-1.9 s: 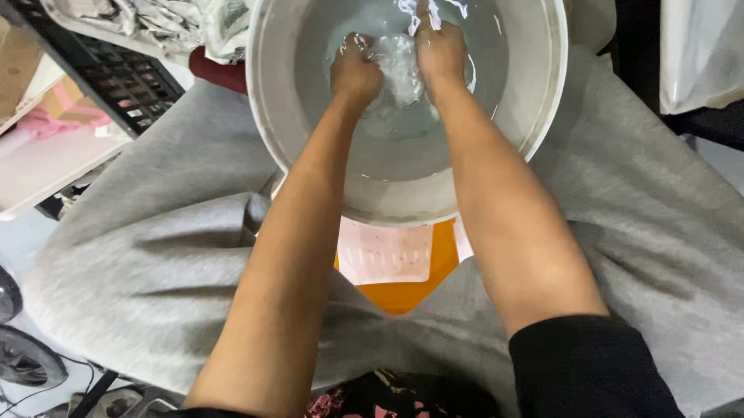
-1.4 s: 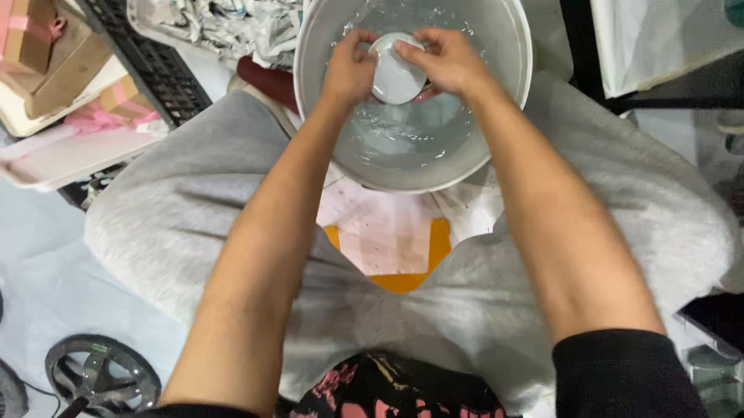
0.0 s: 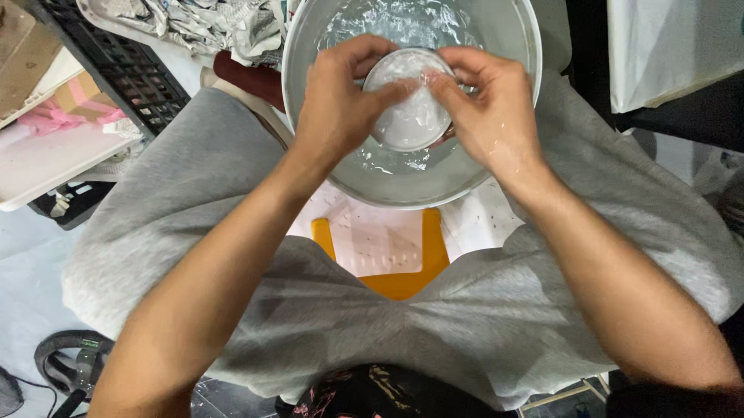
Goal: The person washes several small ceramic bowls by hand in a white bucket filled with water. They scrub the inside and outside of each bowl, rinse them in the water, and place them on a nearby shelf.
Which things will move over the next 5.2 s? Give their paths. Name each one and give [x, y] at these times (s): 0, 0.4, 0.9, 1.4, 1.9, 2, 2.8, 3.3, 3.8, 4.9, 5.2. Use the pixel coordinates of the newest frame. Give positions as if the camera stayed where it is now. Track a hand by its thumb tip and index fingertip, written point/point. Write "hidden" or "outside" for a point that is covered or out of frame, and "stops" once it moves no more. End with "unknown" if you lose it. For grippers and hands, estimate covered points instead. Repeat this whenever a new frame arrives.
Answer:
small bowl with blue zigzag pattern: [409, 100] [406, 103] [410, 124] [396, 90] [417, 96] [418, 95] [437, 77] [403, 110] [471, 70] [445, 84] [449, 74]
left hand: [409, 85]/[400, 53] [392, 66]/[399, 59] [405, 70]/[415, 89] [369, 45]/[393, 41] [379, 60]/[405, 57] [379, 61]/[405, 58] [410, 48]/[429, 45] [377, 27]/[404, 62] [465, 110]/[449, 28] [447, 145]/[452, 47] [446, 132]/[463, 72]
right hand: [427, 80]/[425, 55] [404, 126]/[413, 60] [410, 98]/[431, 89] [377, 140]/[415, 34] [399, 135]/[386, 88] [403, 127]/[384, 94] [457, 24]/[439, 45] [403, 78]/[396, 80] [519, 4]/[485, 33] [482, 31]/[447, 39] [498, 29]/[470, 28]

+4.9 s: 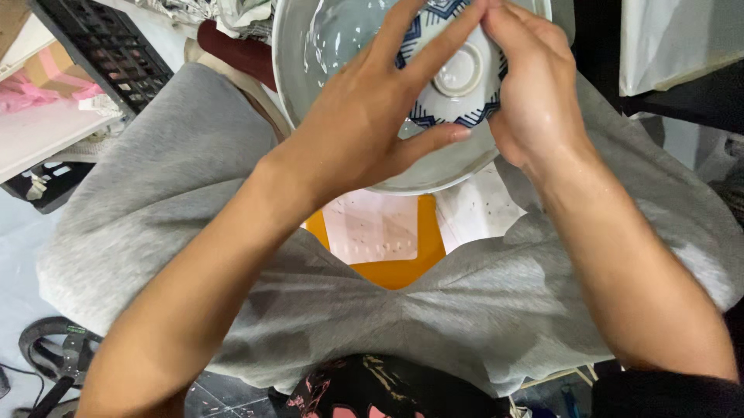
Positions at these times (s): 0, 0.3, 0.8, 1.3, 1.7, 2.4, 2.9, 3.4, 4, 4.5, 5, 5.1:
small bowl with blue zigzag pattern: [456, 65] [459, 54] [465, 42] [477, 41] [471, 46] [411, 60] [403, 64] [406, 51] [387, 63] [376, 69] [380, 87] [397, 85]
left hand: [455, 132]/[467, 22] [453, 117]/[476, 51] [437, 100]/[451, 40] [436, 123]/[471, 38] [447, 127]/[476, 39] [443, 54]/[444, 16] [378, 13]/[427, 25] [394, 15]/[396, 29] [356, 67]/[366, 34] [354, 68]/[358, 45] [356, 73]/[367, 59] [371, 79]/[389, 59]
right hand: [498, 5]/[458, 14] [514, 4]/[484, 3] [518, 4]/outside outside/[530, 4] [527, 1]/[514, 8] [469, 16]/[452, 44] [424, 96]/[397, 48] [415, 87]/[429, 81] [420, 117]/[416, 85] [426, 123]/[420, 89] [428, 116]/[422, 77] [430, 93]/[438, 57]

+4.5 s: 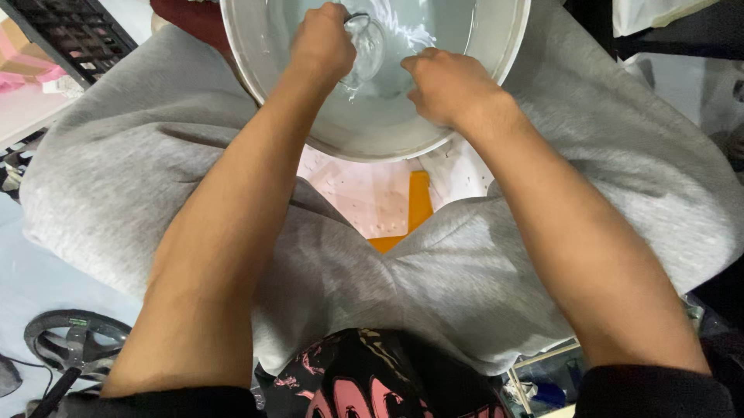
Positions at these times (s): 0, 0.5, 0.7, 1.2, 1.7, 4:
small bowl with blue zigzag pattern: [363, 49] [368, 68] [385, 64] [412, 16] [381, 1] [402, 8]
left hand: [340, 47]/[344, 24] [343, 54]/[354, 40] [358, 58]/[376, 38] [390, 11]/[391, 9] [359, 2]/outside unknown
right hand: [415, 99]/[408, 64] [417, 92]/[409, 53] [418, 69]/[425, 32] [423, 9]/outside [404, 12]/outside outside

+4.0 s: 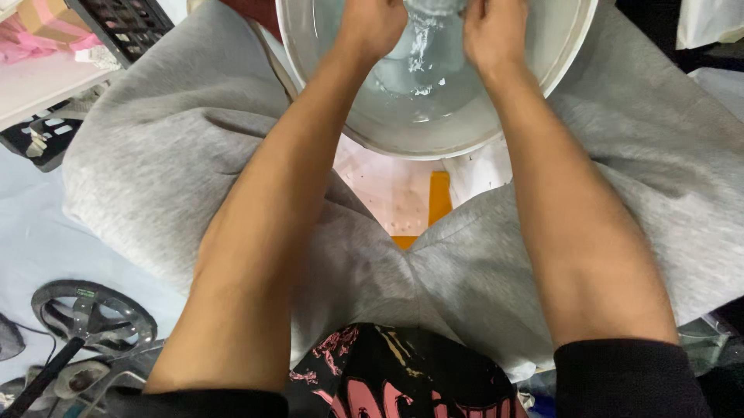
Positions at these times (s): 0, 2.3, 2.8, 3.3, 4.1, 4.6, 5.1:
small bowl with blue zigzag pattern: [435, 7] hidden hidden [462, 30] [458, 22] [456, 26] [449, 32]
right hand: outside [654, 4]/[629, 41] outside/[654, 14] [469, 31]/[476, 4] [457, 18]/[469, 11] [457, 23]/[473, 12] [459, 19]/[477, 8]

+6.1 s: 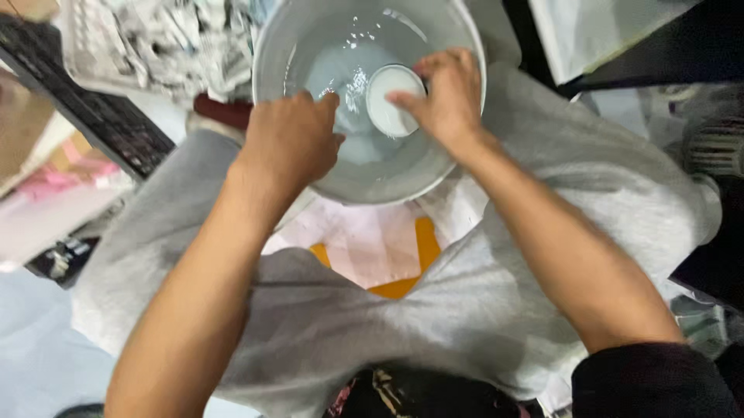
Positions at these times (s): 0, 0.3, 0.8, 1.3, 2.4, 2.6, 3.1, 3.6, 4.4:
small bowl with blue zigzag pattern: [395, 101] [403, 93] outside outside hidden hidden hidden hidden hidden
small bowl with blue floral pattern: [366, 144] [366, 144] [366, 144] [366, 144] [366, 144] [346, 113] [349, 115] [352, 114] [356, 122]
left hand: [341, 138]/[328, 107] [354, 132]/[339, 96] [382, 114]/[368, 23] [400, 133]/[401, 68] [348, 141]/[337, 126] [340, 140]/[334, 130] [331, 92]/[337, 116] [333, 94]/[341, 112] [344, 107]/[340, 126]
right hand: [400, 89]/[417, 72] [393, 85]/[418, 80] outside outside outside [349, 50]/[358, 55] [357, 95]/[371, 102] [358, 97]/[365, 114] [369, 125]/[371, 113]

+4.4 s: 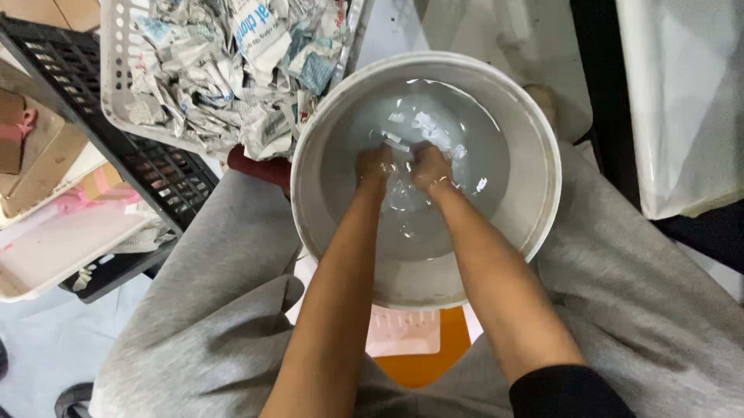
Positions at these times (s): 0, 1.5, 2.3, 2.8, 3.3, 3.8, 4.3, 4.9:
small bowl with blue floral pattern: [401, 172] [407, 164] [422, 218] [422, 216] [412, 191] [418, 195] [439, 189] [427, 201]
left hand: [387, 140]/[378, 154] [402, 187]/[398, 150] [410, 245]/[412, 200] [407, 204]/[405, 189] [399, 183]/[409, 171] [400, 167]/[418, 181] [416, 184]/[433, 171] [391, 165]/[423, 171]
right hand: [410, 161]/[414, 147] [424, 173]/[426, 144] [445, 248]/[448, 198] [430, 238]/[446, 176] [417, 247]/[411, 196] [431, 216]/[427, 196] [472, 164]/[455, 180] [460, 176]/[437, 187]

